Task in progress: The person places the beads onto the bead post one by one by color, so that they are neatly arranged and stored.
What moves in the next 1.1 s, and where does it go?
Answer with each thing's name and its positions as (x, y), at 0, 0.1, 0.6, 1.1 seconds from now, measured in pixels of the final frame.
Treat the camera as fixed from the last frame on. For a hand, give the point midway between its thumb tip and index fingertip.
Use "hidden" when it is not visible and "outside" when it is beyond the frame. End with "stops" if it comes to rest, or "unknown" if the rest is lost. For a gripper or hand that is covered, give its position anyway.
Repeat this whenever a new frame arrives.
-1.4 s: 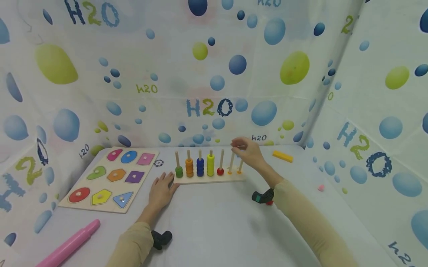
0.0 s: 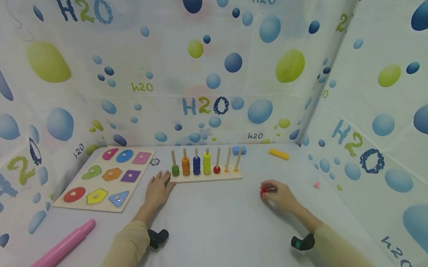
red wooden bead: (263, 193) (261, 183) (236, 147) (218, 146)
right hand: (256, 188) (253, 181) (228, 146) (211, 144)

